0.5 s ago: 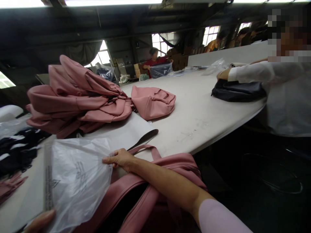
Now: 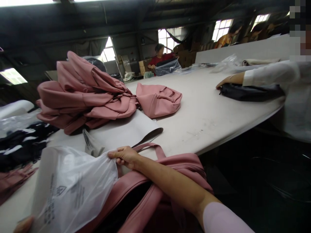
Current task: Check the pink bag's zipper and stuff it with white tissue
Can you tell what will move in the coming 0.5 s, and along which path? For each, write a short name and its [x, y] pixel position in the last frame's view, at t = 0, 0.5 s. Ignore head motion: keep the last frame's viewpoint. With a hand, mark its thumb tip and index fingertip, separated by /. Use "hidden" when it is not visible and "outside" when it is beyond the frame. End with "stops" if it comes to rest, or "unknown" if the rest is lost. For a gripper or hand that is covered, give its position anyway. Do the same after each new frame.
right hand: [104, 155]/[110, 156] [111, 143]/[116, 147]

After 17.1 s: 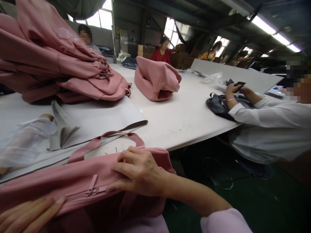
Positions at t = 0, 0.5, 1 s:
right hand: [102, 198]/[114, 174] [103, 189]/[109, 191] [100, 197]/[104, 202]

